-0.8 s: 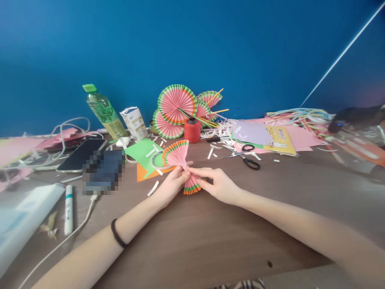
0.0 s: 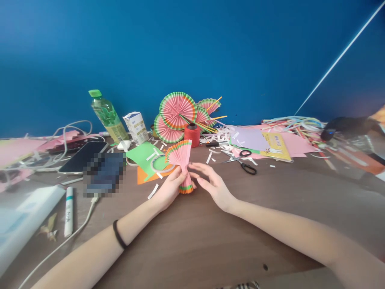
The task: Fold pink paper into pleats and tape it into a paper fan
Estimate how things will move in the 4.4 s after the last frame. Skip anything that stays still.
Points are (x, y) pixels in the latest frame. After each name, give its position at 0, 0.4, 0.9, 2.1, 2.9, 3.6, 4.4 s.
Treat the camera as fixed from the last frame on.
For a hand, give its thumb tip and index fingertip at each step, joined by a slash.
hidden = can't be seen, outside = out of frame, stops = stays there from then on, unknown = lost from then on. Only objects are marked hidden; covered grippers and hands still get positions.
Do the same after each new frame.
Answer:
pleated pink paper with green and orange edges: (183, 169) (192, 174) (199, 171) (196, 172) (188, 175) (194, 171) (194, 171)
left hand: (189, 171)/(193, 166) (197, 176)/(197, 180) (204, 185)/(205, 189) (201, 182)/(202, 187) (186, 153)/(182, 154) (187, 153)/(186, 154) (194, 131)/(193, 137)
right hand: (198, 178)/(192, 166) (198, 175)/(190, 175) (204, 169)/(196, 168) (206, 159)/(208, 160) (207, 170)/(206, 166) (204, 141)/(202, 142) (193, 149)/(187, 147)

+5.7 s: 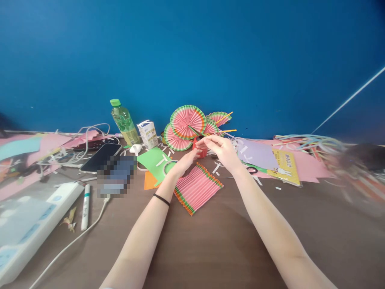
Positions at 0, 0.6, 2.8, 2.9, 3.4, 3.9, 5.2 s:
black-handled scissors: (251, 171) (251, 171) (253, 158) (262, 154) (228, 157) (209, 163) (207, 161)
piece of red thread: (197, 146) (201, 162) hidden hidden hidden hidden (197, 170)
left hand: (197, 148)/(202, 151) (201, 157)/(203, 159) (196, 160)/(198, 156) (195, 160)/(197, 154) (193, 160)/(195, 153) (194, 161)/(197, 152) (198, 159)/(196, 160)
right hand: (204, 140)/(197, 144) (215, 177)/(201, 171) (260, 163)/(256, 165) (270, 158)/(260, 160) (231, 156)/(226, 158) (213, 165)/(207, 168) (210, 165)/(205, 166)

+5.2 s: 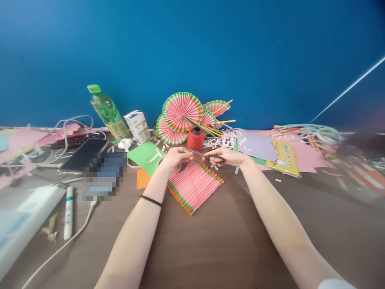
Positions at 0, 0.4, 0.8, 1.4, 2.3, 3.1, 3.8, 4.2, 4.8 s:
black-handled scissors: (206, 157) (205, 156) (205, 157) (202, 155) (199, 144) (248, 145) (252, 150) stops
piece of red thread: (194, 166) (195, 167) (194, 167) (194, 168) hidden hidden (188, 138) (193, 142) (192, 145)
left hand: (195, 154)/(192, 154) (195, 153)/(192, 154) (194, 154)/(192, 154) (191, 155)/(190, 153) (197, 156)/(201, 160) (162, 139)/(163, 131) (187, 132)/(187, 128) (182, 132)/(183, 128) (187, 134)/(187, 131)
right hand: (208, 161)/(202, 161) (207, 160)/(201, 160) (207, 161)/(200, 160) (207, 162)/(197, 155) (205, 151)/(198, 151) (249, 152)/(247, 147) (192, 157)/(186, 146) (199, 154)/(200, 156) (194, 156)/(195, 162)

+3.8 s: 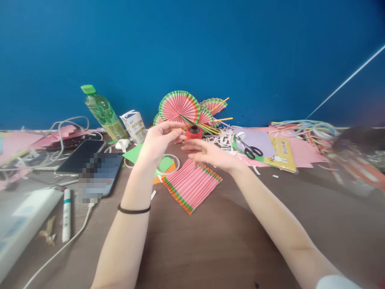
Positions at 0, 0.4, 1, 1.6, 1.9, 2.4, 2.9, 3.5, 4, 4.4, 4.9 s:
pleated pink paper with green and orange edges: (192, 184) (192, 184) (192, 184) (192, 184) (193, 183) (197, 179) (201, 181) (199, 175) stops
piece of red thread: (185, 136) (190, 141) (189, 143) (206, 171) hidden hidden hidden hidden hidden hidden hidden
left hand: (184, 131)/(184, 127) (179, 130)/(180, 127) (184, 133)/(184, 130) (185, 164)/(181, 170) (186, 166)/(181, 172) (194, 174)/(191, 179) (200, 169)/(187, 174) (188, 172)/(187, 170) (198, 172)/(192, 172) (199, 176)/(192, 172) (193, 174)/(192, 170)
right hand: (189, 156)/(183, 145) (196, 152)/(197, 155) (191, 154)/(192, 161) (226, 180)/(228, 188) (211, 191)/(214, 197) (208, 179)/(209, 187) (214, 173)/(217, 179) (220, 181)/(222, 187) (211, 181)/(213, 187) (213, 182)/(217, 187) (212, 185)/(214, 189)

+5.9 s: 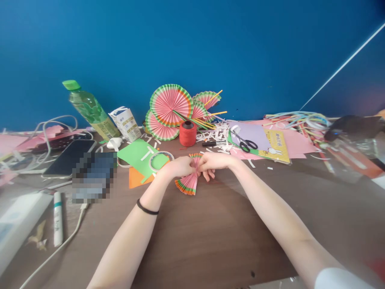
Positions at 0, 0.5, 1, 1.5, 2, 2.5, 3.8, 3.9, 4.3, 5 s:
pleated pink paper with green and orange edges: (192, 172) (190, 171) (189, 161) (190, 148) (188, 147) (195, 175) (193, 162) (194, 168) (193, 163) (194, 164)
piece of red thread: hidden hidden hidden hidden hidden (195, 165) (193, 164) (193, 164) (188, 171) (194, 171)
left hand: (194, 173)/(195, 176) (196, 169)/(194, 165) (196, 156)/(195, 159) (190, 147)/(191, 150) (191, 146)/(190, 149) (193, 174)/(192, 173) (191, 162)/(189, 161) (193, 168)/(191, 169) (193, 163)/(191, 164) (193, 161)/(190, 164)
right hand: (200, 172)/(199, 178) (198, 166)/(200, 172) (197, 155)/(196, 163) (194, 148)/(192, 154) (196, 155)/(194, 159) (198, 159)/(197, 161) (195, 155)/(196, 157) (195, 159)/(195, 160) (195, 159)/(197, 161) (197, 164)/(199, 163)

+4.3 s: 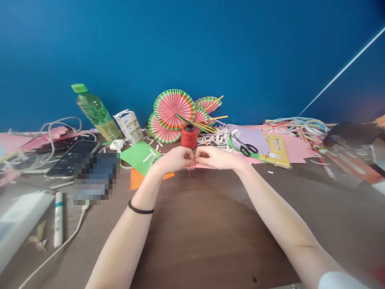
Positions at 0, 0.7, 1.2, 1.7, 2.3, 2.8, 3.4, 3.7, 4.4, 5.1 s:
pleated pink paper with green and orange edges: (196, 165) (197, 166) (199, 172) (200, 164) (201, 173) (202, 148) (204, 141) (200, 160) (201, 156) (202, 140)
piece of red thread: (190, 173) (196, 173) (198, 169) (200, 161) (202, 165) (202, 153) (202, 142) hidden hidden (201, 143)
left hand: (196, 165)/(193, 166) (195, 163)/(192, 166) (190, 172)/(188, 172) (197, 164)/(193, 163) (197, 161)/(198, 164) (200, 155)/(199, 156) (201, 147)/(200, 150) (196, 155)/(198, 161) unknown
right hand: (198, 161)/(200, 163) (199, 166)/(201, 165) (205, 172)/(207, 170) (203, 165)/(208, 163) (205, 174)/(207, 172) (206, 148)/(211, 148) (204, 139)/(211, 140) (200, 162)/(204, 161) (206, 156)/(210, 154) (203, 139)/(208, 141)

